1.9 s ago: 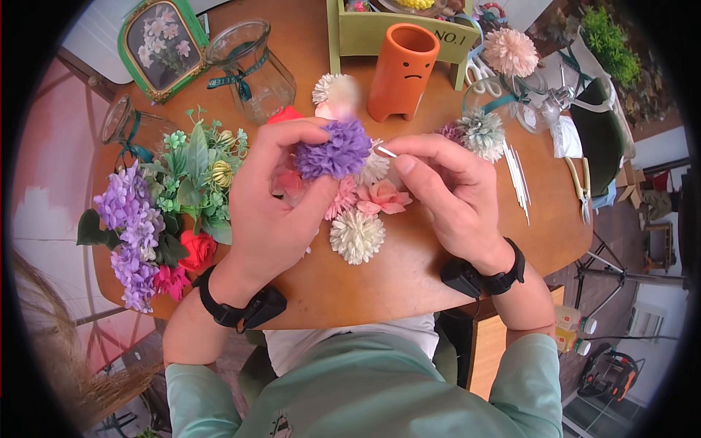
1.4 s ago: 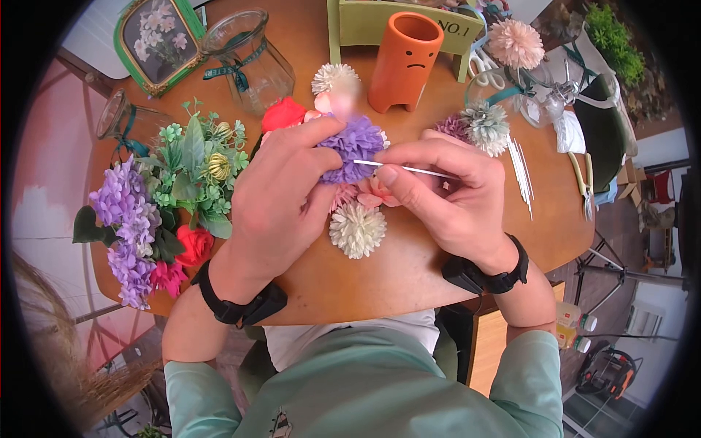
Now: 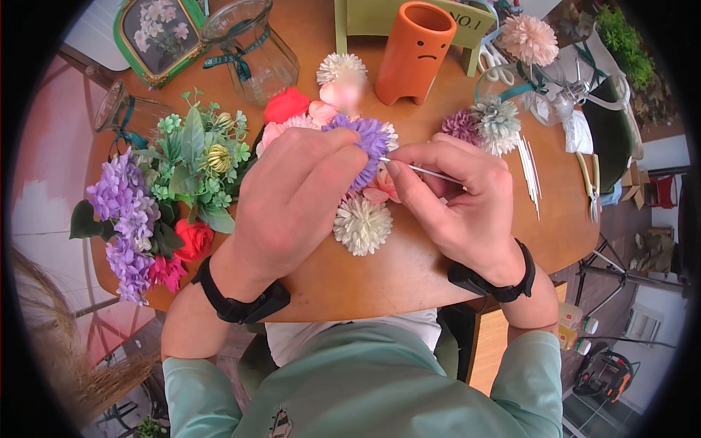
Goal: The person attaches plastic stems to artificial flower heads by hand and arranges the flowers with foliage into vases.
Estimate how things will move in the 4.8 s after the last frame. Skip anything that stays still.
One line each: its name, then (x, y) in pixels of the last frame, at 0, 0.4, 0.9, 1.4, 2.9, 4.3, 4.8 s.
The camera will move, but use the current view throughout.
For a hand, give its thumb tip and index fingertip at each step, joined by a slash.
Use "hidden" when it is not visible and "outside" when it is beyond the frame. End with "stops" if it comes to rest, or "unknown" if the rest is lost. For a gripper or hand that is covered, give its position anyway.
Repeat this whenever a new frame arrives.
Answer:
purple pompom flower head: (365, 148) (371, 154) (352, 150) (363, 141) (368, 153) (448, 201) (448, 201)
white pompom flower head: (390, 136) (390, 136) (390, 136) (390, 136) (390, 136) (390, 136) (379, 145)
thin white plastic stem: (422, 170) (420, 167) (430, 174) hidden hidden (483, 198) (483, 198)
left hand: (326, 172)/(356, 153) (334, 171)/(365, 145) (347, 181)/(332, 120) (332, 168)/(339, 121) (338, 174)/(343, 143) (358, 174)/(371, 145) (356, 177)/(367, 142)
right hand: (400, 175)/(398, 160) (395, 173)/(383, 162) (386, 175)/(376, 160) (382, 180)/(375, 171) (387, 184)/(379, 181) (527, 153)/(538, 149) (528, 165)/(533, 165)

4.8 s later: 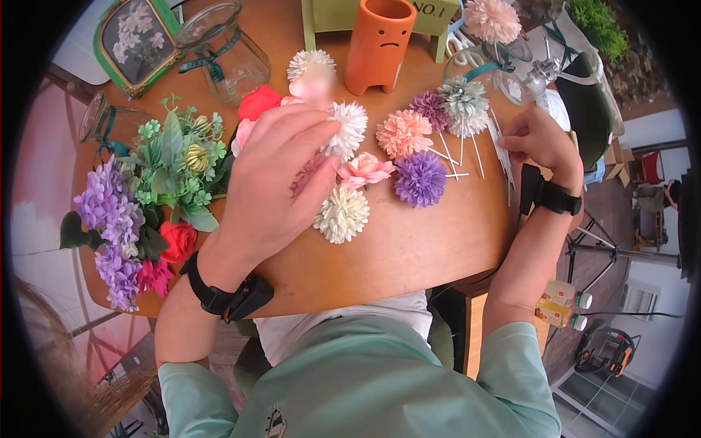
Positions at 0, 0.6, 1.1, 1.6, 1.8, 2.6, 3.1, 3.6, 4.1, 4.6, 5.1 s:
white pompom flower head: (345, 129) (323, 111) (309, 106) (309, 126) (311, 122) (319, 127) (319, 124) (335, 129) (337, 127) (344, 133) (440, 68)
thin white plastic stem: hidden (521, 115) (419, 110) (365, 144) (363, 142) (376, 153) (381, 161) (387, 163) hidden hidden hidden
left hand: (326, 163)/(335, 129) (318, 151)/(305, 95) (301, 131)/(285, 109) (297, 147)/(281, 105) (299, 142)/(286, 105) (303, 144)/(293, 106) (296, 149)/(288, 110) (303, 162)/(309, 127) (322, 161)/(308, 92) (309, 167)/(317, 130) (333, 163)/(343, 121)
right hand: (502, 143)/(508, 144) (524, 105)/(518, 107) (423, 144)/(405, 122) (369, 161)/(360, 153) (368, 158)/(362, 151) (370, 160)/(363, 154) (377, 162)/(366, 155) (372, 161)/(363, 153) (361, 161)/(361, 156) (362, 161)/(361, 163) (443, 106)/(437, 95)

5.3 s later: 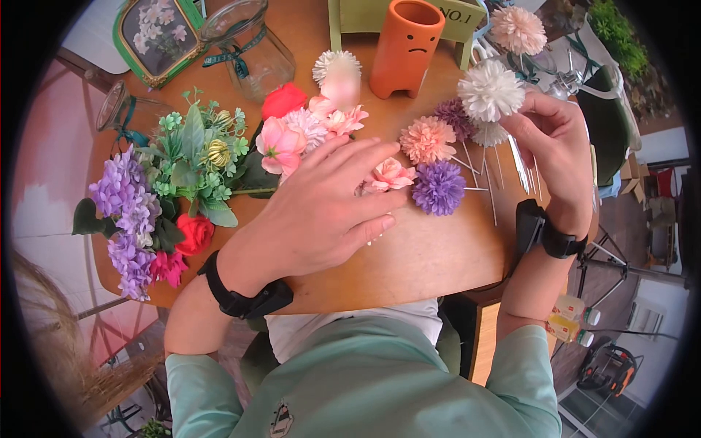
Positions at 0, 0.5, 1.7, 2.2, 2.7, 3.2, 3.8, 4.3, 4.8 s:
white pompom flower head: (490, 91) (463, 142) stops
pale lilac-pink pompom flower head: (307, 128) (307, 128) (307, 128) (307, 128) (307, 128) (310, 137) (333, 122) (321, 112) (333, 124)
pink open blossom flower head: (346, 120) (346, 120) (357, 112) (347, 129) (376, 114) stops
thin white plastic stem: hidden hidden hidden hidden hidden hidden hidden (521, 148) (384, 146)
left hand: (379, 218)/(402, 193) (373, 193)/(381, 165) (352, 158)/(357, 127) (326, 133)/(331, 114) (300, 133)/(310, 104) (299, 141)/(301, 121) (311, 118)/(310, 111) (279, 110)/(281, 88) (300, 109)/(312, 102)
right hand: (501, 115)/(500, 118) (484, 164)/(484, 164) (526, 157)/(533, 160) (523, 156)/(529, 158) (517, 158)/(524, 161) (522, 159)/(525, 161) (521, 167)/(527, 165) (525, 162)/(529, 164) (403, 177)/(396, 159)

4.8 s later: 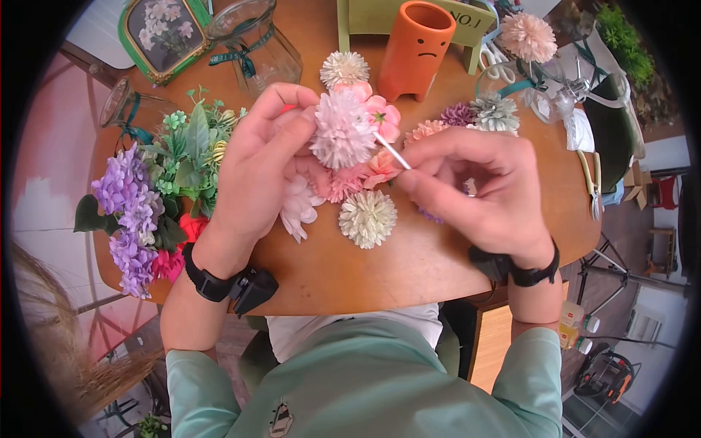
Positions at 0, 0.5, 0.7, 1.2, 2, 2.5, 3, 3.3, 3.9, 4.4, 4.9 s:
pale lilac-pink pompom flower head: (343, 129) (350, 137) (348, 137) (350, 137) (350, 137) (356, 138) (363, 139) (365, 124) (378, 150) (498, 81) (471, 123)
thin white plastic stem: (393, 152) (385, 143) (387, 152) (384, 160) (416, 159) (419, 172) (430, 174) (433, 167) hidden hidden hidden
left hand: (308, 112)/(320, 104) (344, 157)/(345, 109) (335, 158)/(342, 109) (332, 159)/(345, 110) (330, 165)/(349, 118) (327, 166)/(348, 119) (342, 170)/(358, 115) (361, 160)/(329, 79) (337, 178)/(347, 138) (340, 152)/(352, 115) (370, 191)/(382, 165)
right hand: (412, 185)/(405, 166) (395, 169)/(389, 158) (404, 175)/(400, 165) (405, 180)/(398, 170) (413, 165)/(406, 159) (408, 176)/(402, 162) (403, 171)/(397, 157) (403, 160)/(399, 142) (399, 181)/(399, 180) (503, 118)/(510, 114) (498, 135)/(496, 139)

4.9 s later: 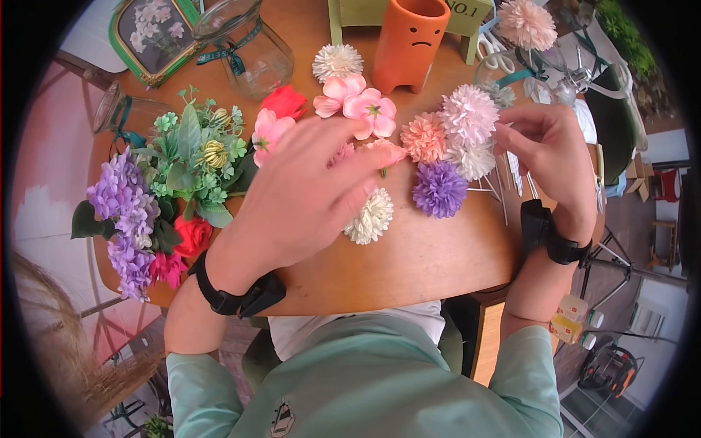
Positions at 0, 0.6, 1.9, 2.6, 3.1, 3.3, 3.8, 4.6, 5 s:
cream pompom flower head: (368, 216) (355, 168) (342, 131) (351, 139) (353, 143) (354, 144) (371, 153) (376, 160) (437, 117)
thin white plastic stem: hidden hidden (550, 144) (378, 170) (378, 169) (377, 170) hidden hidden hidden
left hand: (364, 187)/(376, 159) (329, 184)/(358, 143) (344, 157)/(343, 95) (341, 148)/(339, 110) (346, 154)/(345, 109) (346, 155)/(345, 111) (356, 174)/(363, 130) (340, 177)/(374, 144) (321, 138)/(314, 85)
right hand: (497, 126)/(495, 130) (537, 153)/(543, 147) (554, 136)/(556, 133) (385, 186)/(390, 182) (388, 184)/(391, 185) (389, 185)/(390, 184) (390, 186)/(394, 194) (390, 182)/(406, 198) (443, 152)/(433, 134)

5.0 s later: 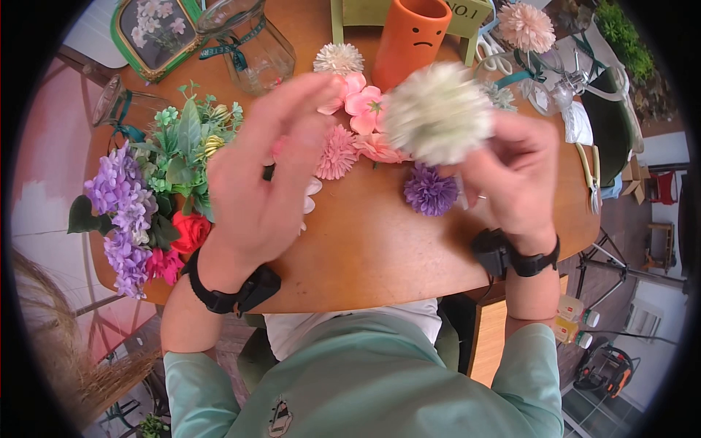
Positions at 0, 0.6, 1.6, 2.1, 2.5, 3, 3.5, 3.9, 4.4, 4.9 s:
cream pompom flower head: (439, 114) (498, 174) (463, 186) (463, 186) (463, 186) (463, 186) hidden hidden hidden hidden
pink pompom flower head: (334, 151) (339, 152) (331, 128) (330, 129) (330, 127) (336, 115) stops
thin white plastic stem: hidden hidden (525, 168) (525, 168) (528, 169) (486, 133) (358, 138) (365, 133) (358, 145) (357, 146)
left hand: (325, 132)/(319, 80) (328, 166)/(338, 135) (319, 144)/(338, 102) (321, 144)/(335, 103) (320, 143)/(334, 103) (318, 117)/(323, 80) (306, 107)/(328, 77) (319, 121)/(328, 95) (320, 116)/(321, 93) (321, 118)/(322, 94)
right hand: (445, 149)/(434, 131) (509, 192)/(502, 184) (521, 158)/(536, 156) (526, 162)/(532, 164) (529, 164)/(534, 165) (485, 144)/(481, 130) (370, 158)/(370, 149) (383, 156)/(379, 153) (376, 169)/(374, 168) (377, 170)/(375, 169)

